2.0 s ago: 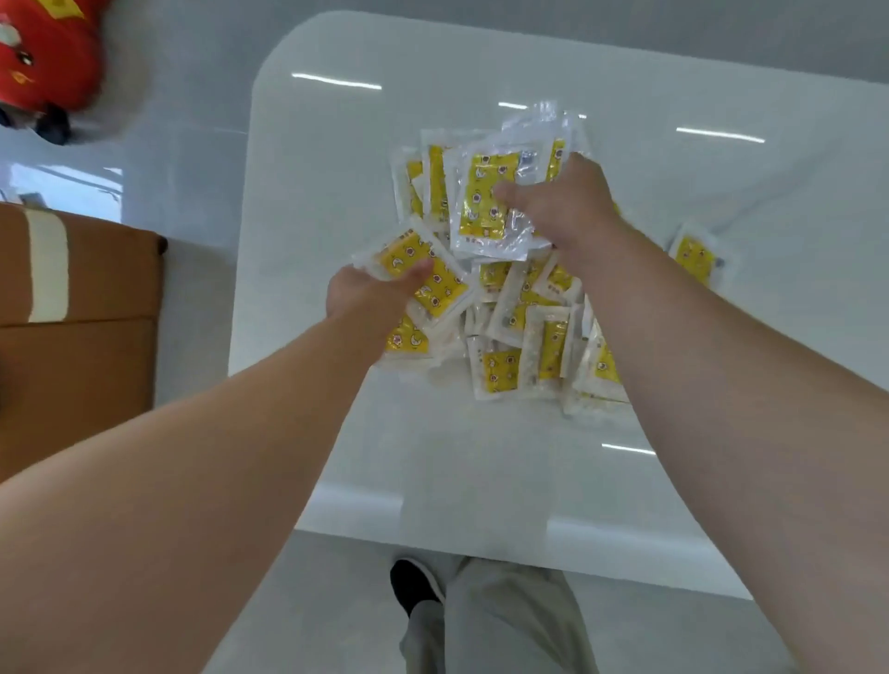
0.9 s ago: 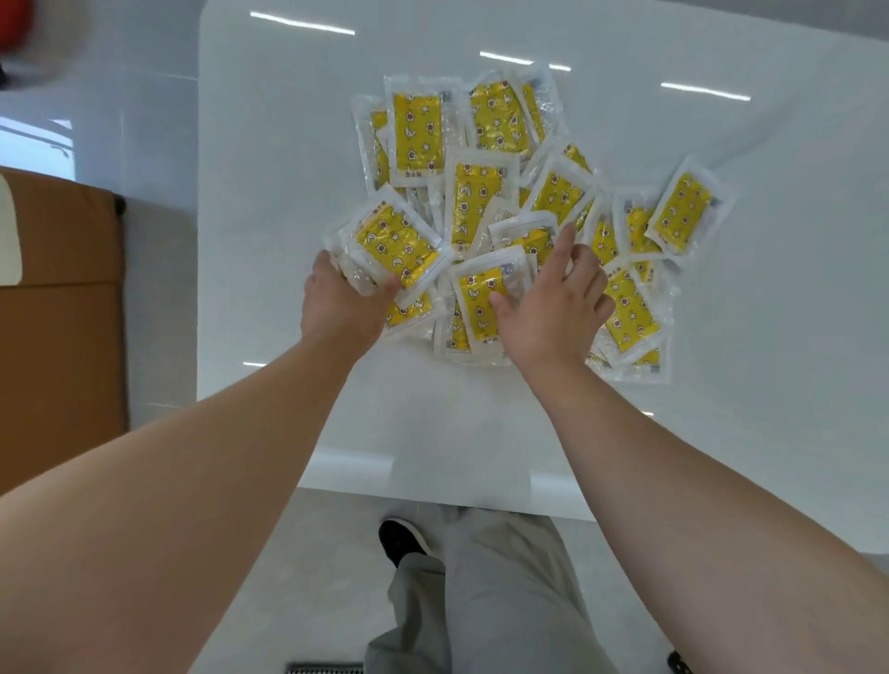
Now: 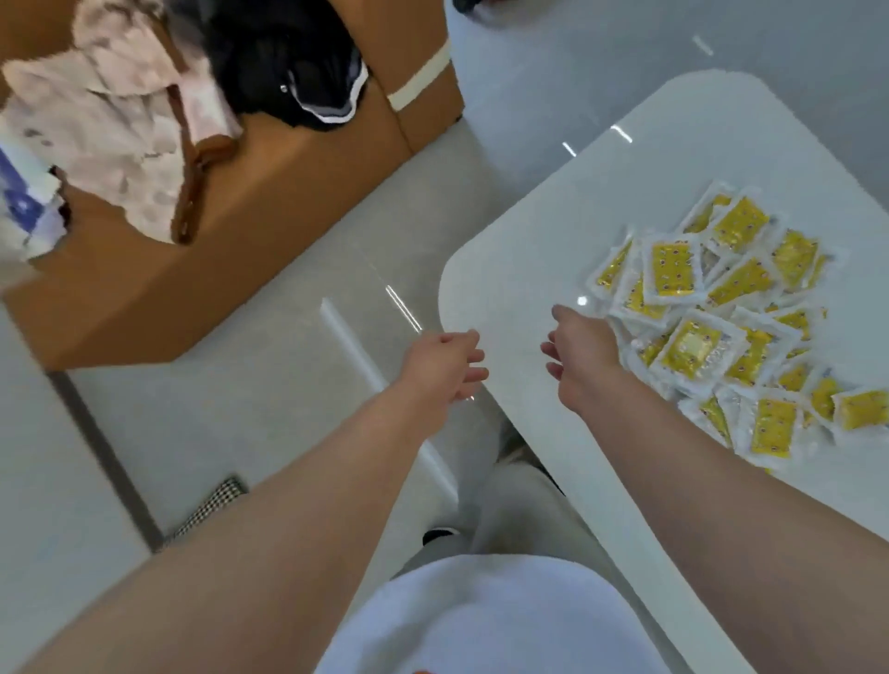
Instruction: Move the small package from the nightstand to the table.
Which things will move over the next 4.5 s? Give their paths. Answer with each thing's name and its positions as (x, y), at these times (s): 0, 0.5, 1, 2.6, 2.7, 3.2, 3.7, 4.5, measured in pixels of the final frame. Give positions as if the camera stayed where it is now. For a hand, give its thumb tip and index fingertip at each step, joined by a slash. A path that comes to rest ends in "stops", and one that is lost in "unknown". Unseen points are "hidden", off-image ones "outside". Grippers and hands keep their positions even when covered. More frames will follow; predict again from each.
small yellow packet in clear wrapper: hidden outside outside outside outside outside outside (120, 372)
left hand: (479, 335)/(479, 345) outside outside outside outside outside outside (3, 344)/(19, 334)
right hand: (555, 314)/(553, 323) (163, 670)/outside outside outside outside outside outside (41, 417)/(81, 402)

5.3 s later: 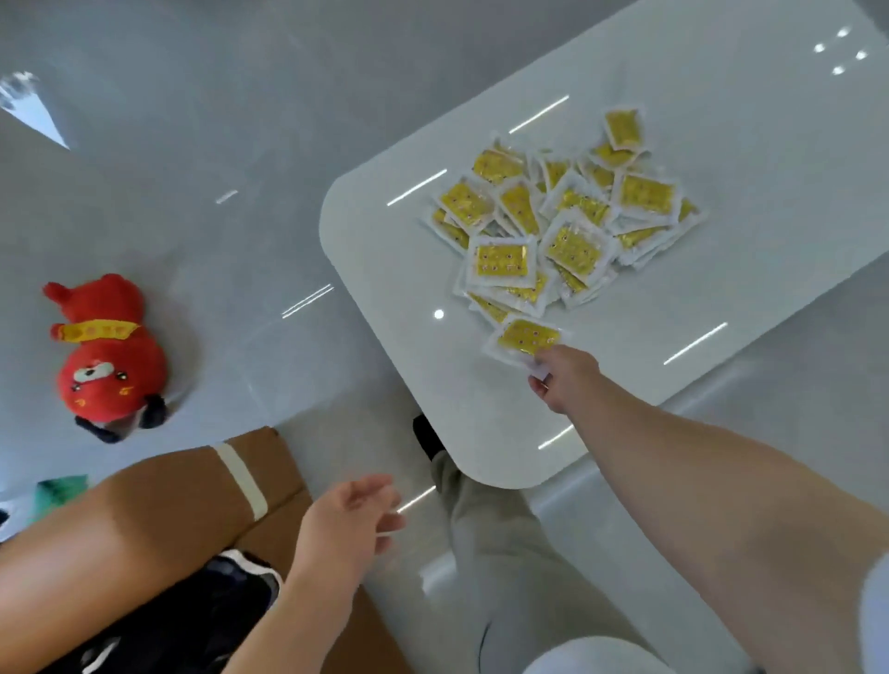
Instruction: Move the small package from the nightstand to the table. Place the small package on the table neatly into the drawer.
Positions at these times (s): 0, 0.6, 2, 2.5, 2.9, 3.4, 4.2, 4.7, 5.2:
small yellow packet in clear wrapper: (528, 338) (540, 258) stops
left hand: (385, 494)/(389, 485) (308, 277)/(317, 275) outside outside outside outside outside (540, 53)/(544, 70) (533, 81)/(540, 97)
right hand: (534, 359)/(540, 353) (494, 283)/(488, 277) outside outside outside outside outside (519, 72)/(527, 89) (517, 89)/(534, 103)

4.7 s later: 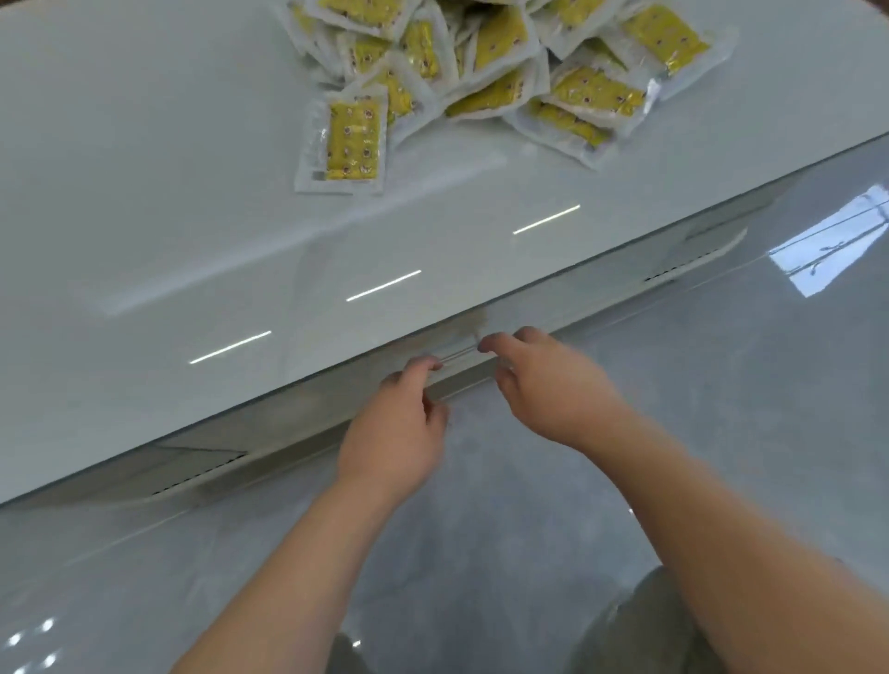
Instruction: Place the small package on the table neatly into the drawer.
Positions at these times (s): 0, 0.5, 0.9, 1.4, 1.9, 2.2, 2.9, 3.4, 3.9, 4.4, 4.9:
white drawer with metal handle: (456, 350) (462, 347) (467, 369) (466, 366) (482, 392) (489, 413) (513, 465) (514, 473) stops
small yellow packet in clear wrapper: (350, 139) (350, 139) (350, 139) (350, 139) (350, 139) (350, 139) (350, 139) (350, 139) (350, 139) (354, 129) (370, 196)
small yellow packet in clear wrapper: (599, 92) (599, 92) (599, 92) (599, 92) (599, 92) (599, 92) (599, 92) (599, 92) (599, 92) (590, 79) (582, 130)
left hand: (442, 402)/(440, 366) (455, 377)/(447, 348) (459, 397)/(463, 398) (428, 334)/(414, 359) (450, 343)/(422, 388) (473, 362)/(443, 393) (533, 432)/(483, 473) (530, 446)/(477, 477) (494, 339)/(472, 375) (374, 168)/(327, 151) (379, 210)/(334, 203)
right hand: (496, 362)/(481, 337) (492, 359)/(461, 335) (492, 374)/(490, 384) (533, 285)/(533, 300) (561, 309)/(580, 340) (570, 303)/(589, 335) (592, 351)/(624, 384) (590, 375)/(630, 401) (568, 326)/(591, 351) (582, 106)/(609, 67) (596, 148)/(616, 121)

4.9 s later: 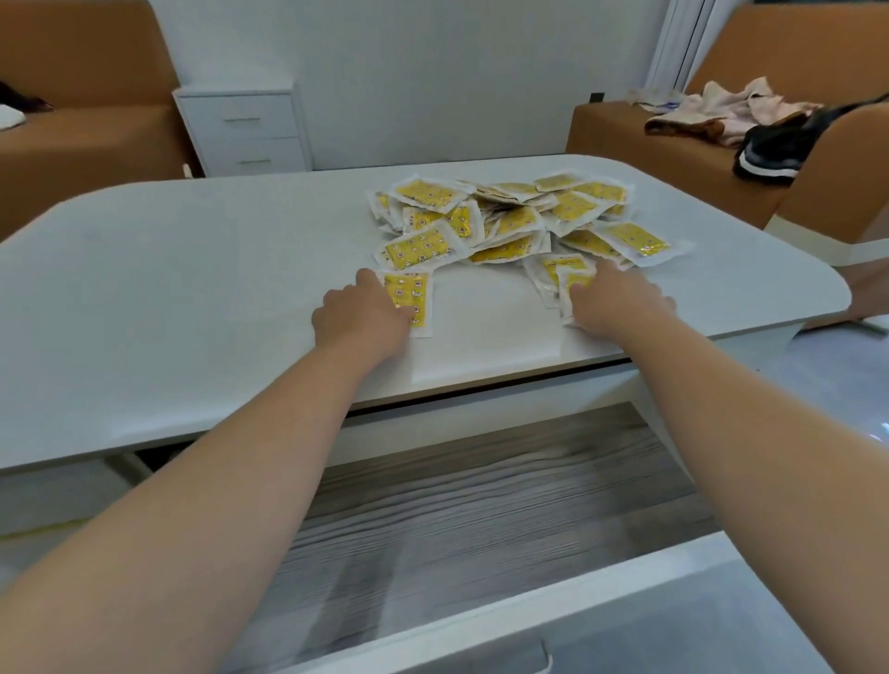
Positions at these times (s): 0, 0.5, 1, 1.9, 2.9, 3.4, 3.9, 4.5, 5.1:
small yellow packet in clear wrapper: (403, 300) (409, 345) (265, 594) (239, 620) stops
small yellow packet in clear wrapper: (576, 285) (575, 321) (402, 556) (333, 583) (309, 609) stops
small yellow packet in clear wrapper: (418, 249) (418, 249) (418, 249) (418, 249) (418, 249) (436, 241) (414, 313) (400, 409) (355, 564)
small yellow packet in clear wrapper: (560, 265) (560, 265) (560, 265) (560, 265) (560, 265) (562, 281) (562, 276) (591, 270) (444, 485)
left hand: (408, 304)/(373, 296) (409, 364)/(409, 326) (268, 575)/(317, 484) (252, 596)/(227, 560) (341, 445)/(341, 447) (449, 263)/(432, 235) (414, 306)/(402, 302) (398, 397)/(390, 409) (330, 538)/(357, 506)
right hand: (586, 288)/(602, 278) (550, 325)/(558, 281) (381, 534)/(389, 510) (325, 555)/(308, 531) (385, 452)/(380, 446) (578, 256)/(607, 253) (578, 282)/(583, 278) (598, 298)/(607, 272) (453, 491)/(443, 475)

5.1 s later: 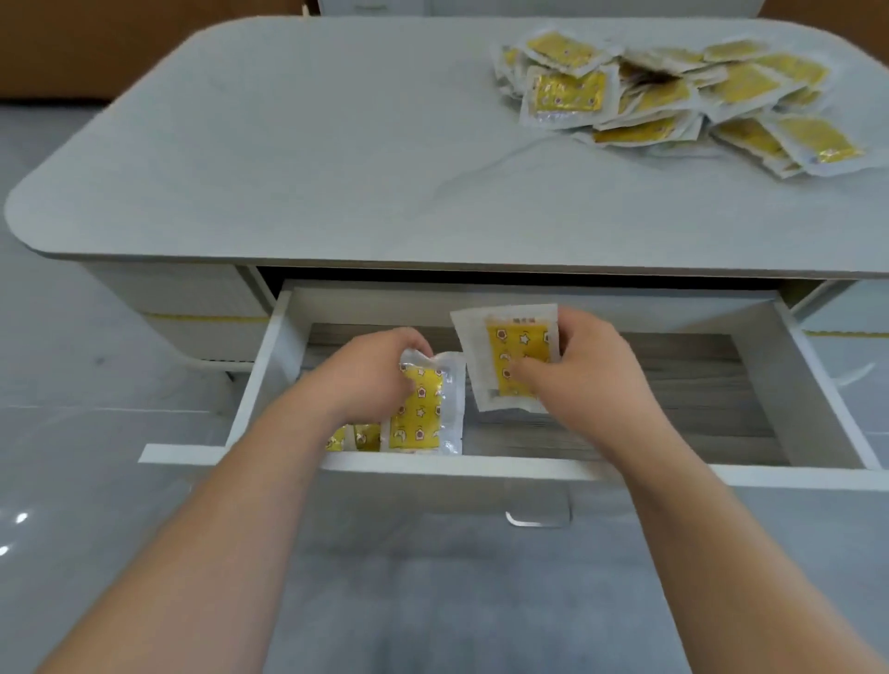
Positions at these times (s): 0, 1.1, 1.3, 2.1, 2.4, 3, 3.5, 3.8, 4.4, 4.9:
small yellow packet in clear wrapper: (421, 406) (427, 419) (425, 420) (438, 428) stops
small yellow packet in clear wrapper: (514, 357) (497, 405) (487, 412) (497, 421) stops
small yellow packet in clear wrapper: (569, 93) (569, 93) (569, 93) (569, 93) (569, 93) (571, 100) (571, 144) (570, 152) (568, 143) (562, 365)
small yellow packet in clear wrapper: (660, 96) (660, 96) (660, 96) (660, 96) (660, 96) (667, 99) (690, 109) (698, 122) (688, 137) (650, 311)
left hand: (406, 377)/(432, 357) (391, 381)/(427, 362) (389, 389)/(439, 378) (548, 227)/(557, 238) (582, 170)/(569, 155) (577, 137)/(545, 137) (562, 154)/(538, 132) (580, 157)/(532, 139) (569, 130)/(565, 133) (575, 367)/(569, 325)
right hand: (522, 361)/(516, 346) (511, 396)/(492, 355) (491, 403)/(486, 366) (622, 279)/(607, 291) (703, 135)/(710, 142) (700, 101)/(695, 119) (705, 116)/(742, 110) (722, 121)/(748, 107) (686, 158)/(695, 136) (669, 348)/(668, 283)

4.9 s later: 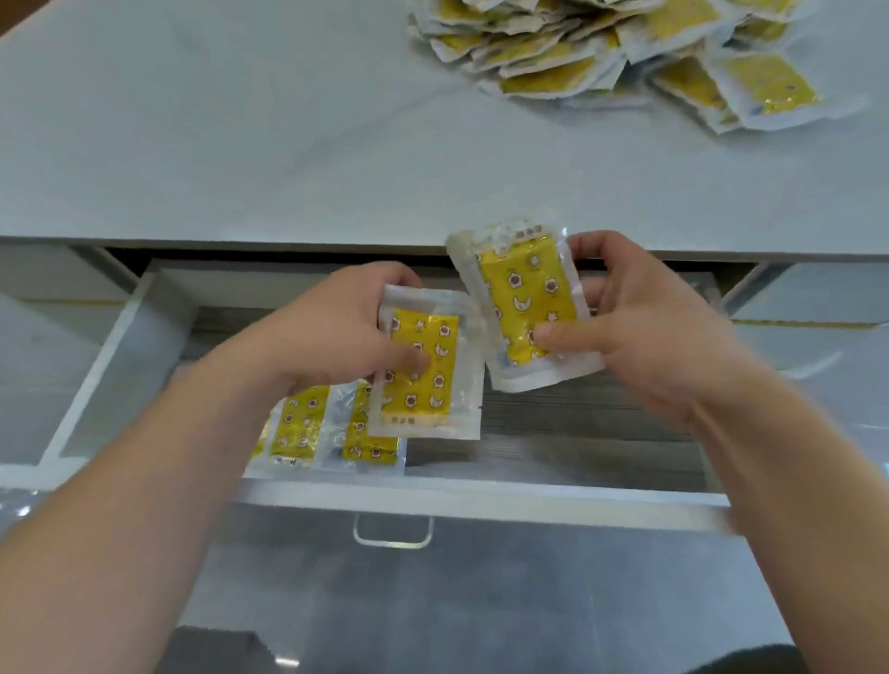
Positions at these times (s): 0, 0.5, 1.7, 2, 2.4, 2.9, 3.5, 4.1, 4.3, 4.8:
small yellow packet in clear wrapper: (422, 364) (400, 422) (407, 427) stops
small yellow packet in clear wrapper: (526, 300) (490, 387) (479, 425) stops
small yellow packet in clear wrapper: (547, 78) (547, 78) (547, 78) (547, 78) (547, 78) (553, 77) (553, 79) (543, 128) (533, 120) (479, 327)
small yellow packet in clear wrapper: (771, 83) (771, 83) (771, 83) (771, 83) (771, 83) (771, 83) (819, 95) (730, 130) (692, 151) (615, 272)
left hand: (432, 368)/(429, 317) (406, 384)/(417, 374) (377, 381)/(416, 351) (419, 356)/(429, 345) (517, 200)/(527, 190) (577, 127)/(576, 112) (568, 108)/(587, 87) (528, 81)/(539, 72) (518, 63)/(546, 67) (479, 307)/(539, 268)
right hand: (535, 347)/(543, 267) (480, 390)/(491, 341) (512, 395)/(481, 357) (516, 362)/(489, 328) (634, 219)/(637, 232) (760, 162)/(813, 104) (840, 71)/(871, 71) (866, 110)/(855, 56) (821, 120)/(787, 70) (646, 244)/(641, 189)

